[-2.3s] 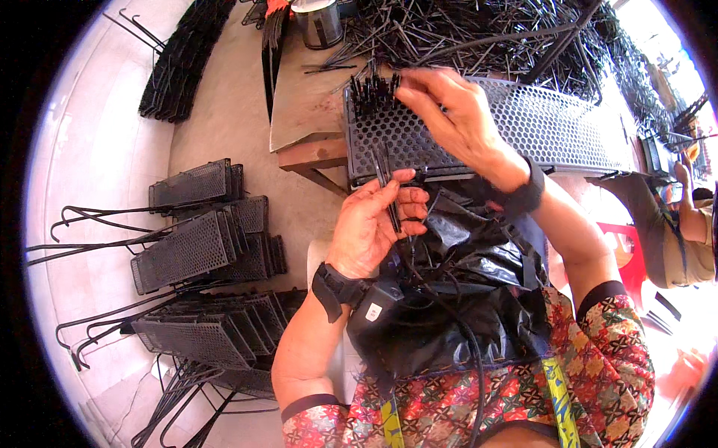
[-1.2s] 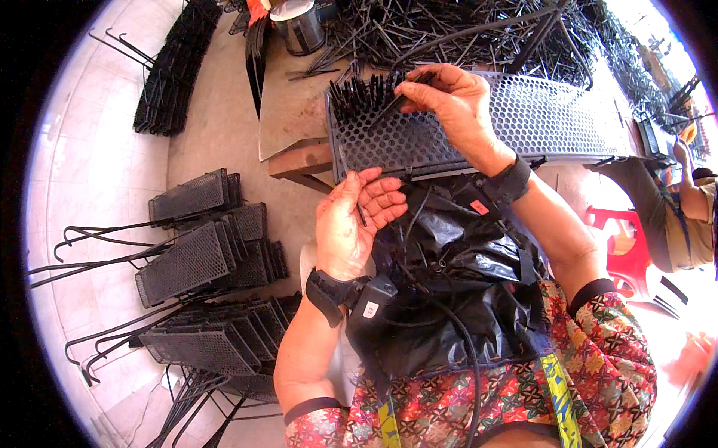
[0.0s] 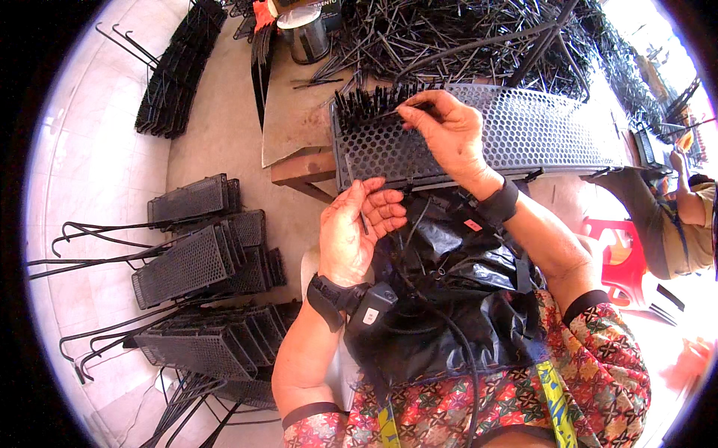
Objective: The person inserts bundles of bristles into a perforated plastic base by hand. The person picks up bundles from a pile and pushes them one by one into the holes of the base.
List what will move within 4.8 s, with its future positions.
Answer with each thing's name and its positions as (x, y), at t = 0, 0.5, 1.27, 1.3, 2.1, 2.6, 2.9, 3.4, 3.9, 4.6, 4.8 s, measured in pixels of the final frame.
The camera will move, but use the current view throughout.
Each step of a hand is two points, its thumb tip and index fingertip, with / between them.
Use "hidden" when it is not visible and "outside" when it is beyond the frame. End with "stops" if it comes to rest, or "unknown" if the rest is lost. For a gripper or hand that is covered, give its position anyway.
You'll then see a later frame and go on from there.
black plastic bristle stick: (395, 112) (392, 118) (358, 107) (357, 107) hidden hidden hidden hidden hidden hidden hidden
black plastic bristle stick: (360, 204) (358, 205) (360, 204) (360, 204) (370, 194) (415, 155) (417, 96) hidden hidden hidden hidden
left hand: (354, 183)/(382, 183) (353, 183)/(381, 182) (357, 184)/(383, 183) (357, 183)/(383, 183) (368, 184)/(397, 186) (401, 197)/(414, 196) (393, 193)/(405, 193) (387, 194)/(398, 191) (351, 38)/(354, 19) (448, 99)/(432, 46) (438, 87)/(429, 61)
right hand: (402, 111)/(407, 105) (408, 116)/(410, 109) (373, 107)/(370, 99) (373, 107)/(370, 99) (380, 117)/(386, 103) (427, 129)/(424, 123) (425, 88)/(431, 81) (390, 132)/(390, 104) (506, 217)/(508, 202) (510, 221)/(511, 211) (511, 223)/(514, 219)

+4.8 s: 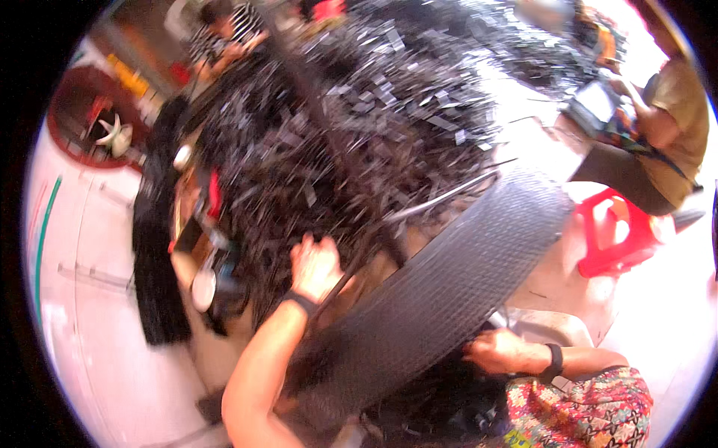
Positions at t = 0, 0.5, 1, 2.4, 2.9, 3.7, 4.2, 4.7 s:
bunch of black plastic bristle sticks: hidden hidden hidden hidden (293, 238) (206, 318) (351, 412) (368, 399)
left hand: (346, 275)/(324, 250) (345, 279)/(324, 256) (321, 262)/(304, 248) (296, 224)/(286, 204) (297, 241)/(293, 225) (199, 283)/(202, 291) (350, 394)/(356, 400) (381, 387)/(387, 396)
right hand: (470, 360)/(473, 353) (460, 363)/(464, 355) (465, 368)/(462, 356) (479, 375)/(471, 362) (489, 377)/(482, 363) (470, 363)/(465, 352) (440, 420)/(438, 412) (428, 446)/(404, 446)

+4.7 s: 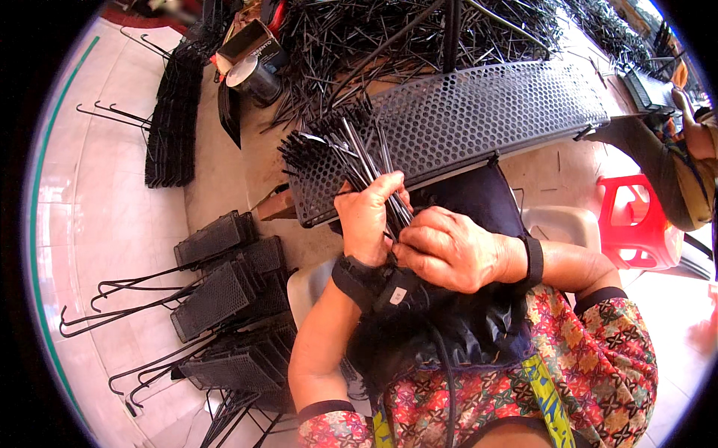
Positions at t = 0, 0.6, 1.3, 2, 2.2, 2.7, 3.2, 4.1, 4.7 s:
bunch of black plastic bristle sticks: (376, 185) (374, 212) (339, 225) (348, 224) (355, 225) (350, 225) (358, 223) (373, 219) (363, 223)
black plastic bristle stick: hidden hidden hidden hidden (345, 175) (349, 112) (325, 130) hidden hidden
black plastic bristle stick: hidden hidden hidden hidden hidden hidden hidden (377, 185) (371, 109)
left hand: (396, 174)/(398, 187) (389, 207)/(395, 211) (347, 213)/(356, 222) (361, 215)/(363, 214) (375, 217)/(374, 212) (365, 216)/(367, 213) (376, 217)/(375, 214) (396, 216)/(393, 210) (384, 215)/(377, 204)
right hand: (425, 273)/(400, 251) (458, 169)/(458, 161) (358, 99)/(373, 100) (339, 129)/(349, 133) (339, 141)/(348, 152) (346, 102)/(362, 101) (344, 133)/(341, 125) (368, 159)/(368, 155) (379, 77)/(381, 75)

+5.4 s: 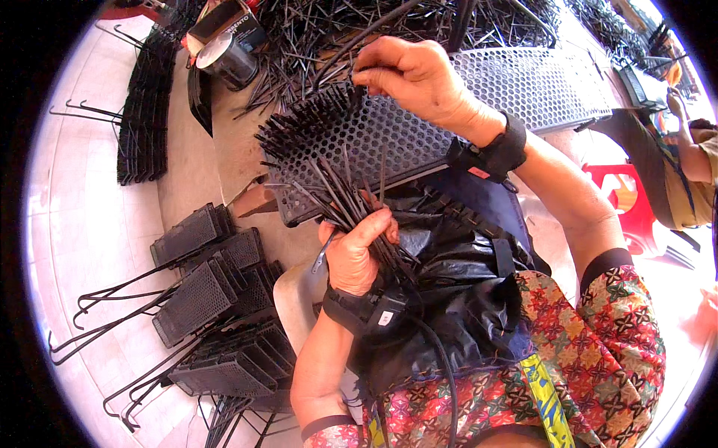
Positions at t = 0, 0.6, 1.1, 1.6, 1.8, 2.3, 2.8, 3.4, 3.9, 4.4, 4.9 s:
bunch of black plastic bristle sticks: (359, 220) (358, 215) (359, 215) (357, 215) (353, 220) (357, 219) (359, 219) (361, 218) (370, 223) stops
black plastic bristle stick: (359, 90) (332, 99) (339, 95) (332, 105) hidden hidden hidden hidden hidden hidden hidden
black plastic bristle stick: (383, 179) (383, 178) (381, 177) (380, 176) (376, 179) (385, 132) (316, 108) (322, 114) hidden hidden hidden
black plastic bristle stick: hidden hidden hidden hidden hidden hidden hidden hidden hidden (368, 169) (361, 106)
left hand: (385, 216)/(374, 201) (382, 212)/(371, 194) (385, 211)/(372, 196) (384, 213)/(371, 197) (378, 214)/(369, 199) (382, 212)/(372, 198) (386, 214)/(376, 201) (388, 213)/(376, 198) (397, 221)/(387, 205) (404, 222)/(396, 211) (402, 218)/(391, 202)
right hand: (357, 80)/(356, 71) (339, 103)/(352, 97) (340, 96)/(357, 90) (336, 115)/(359, 99) (354, 121)/(375, 115) (398, 79)/(396, 82) (329, 113)/(326, 104) (325, 119)/(348, 112) (352, 153)/(360, 156) (366, 138)/(372, 135) (379, 63)/(383, 66)

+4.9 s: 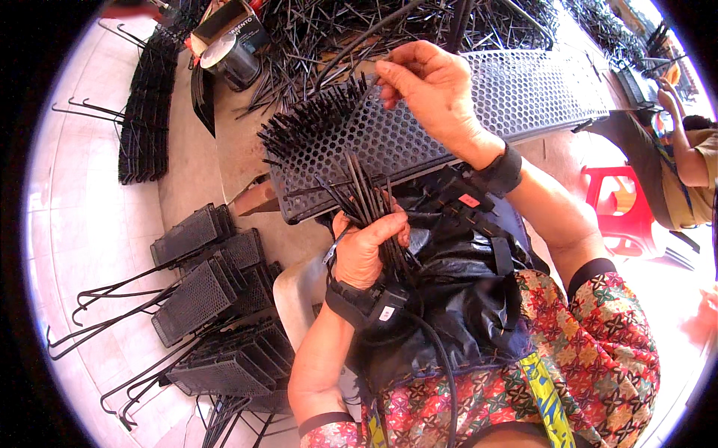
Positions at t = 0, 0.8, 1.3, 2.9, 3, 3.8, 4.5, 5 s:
bunch of black plastic bristle sticks: (375, 220) (381, 216) (379, 216) (389, 215) (390, 215) (385, 212) stops
black plastic bristle stick: hidden hidden hidden (388, 186) (389, 185) (405, 99) (391, 71) (376, 73)
left hand: (401, 216)/(390, 200) (406, 213)/(399, 202) (406, 213)/(400, 203) (415, 223)/(408, 205) (415, 223)/(408, 205) (410, 215)/(404, 199) (407, 213)/(402, 198) (404, 212)/(398, 198)
right hand: (380, 64)/(384, 67) (318, 181)/(323, 148) (366, 55)/(368, 46) (388, 156)/(390, 153) (389, 154)/(391, 152) (429, 60)/(426, 64) (401, 57)/(399, 52) (374, 64)/(380, 57)

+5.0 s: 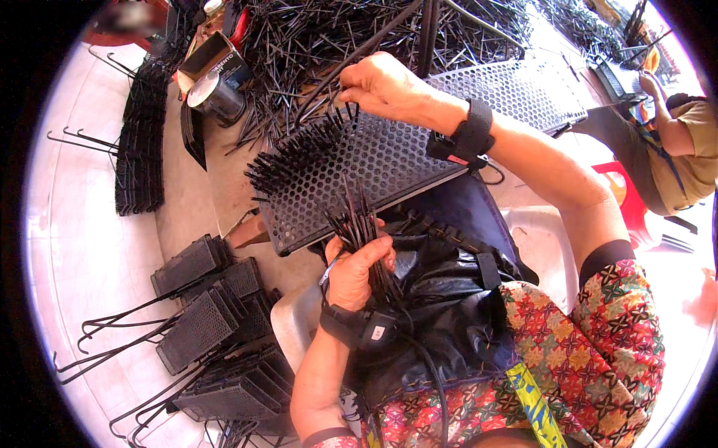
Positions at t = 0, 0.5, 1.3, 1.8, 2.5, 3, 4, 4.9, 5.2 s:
bunch of black plastic bristle sticks: (363, 240) (361, 238) (358, 246) (356, 254) (333, 265) (332, 253) hidden (342, 242) (338, 240)
left hand: (386, 239)/(381, 225) (385, 238)/(380, 224) (364, 246)/(364, 233) (372, 254)/(369, 236) (328, 238)/(332, 248) (318, 238)/(325, 254) (345, 235)/(356, 228) (361, 238)/(366, 239) (359, 244)/(364, 238)
right hand: (347, 97)/(353, 89) (347, 90)/(344, 80) (367, 178)/(369, 174) (368, 272)/(364, 271) (387, 298)/(373, 287) (376, 292)/(373, 281) (388, 225)/(379, 190) (376, 209)/(369, 185) (376, 216)/(370, 192)

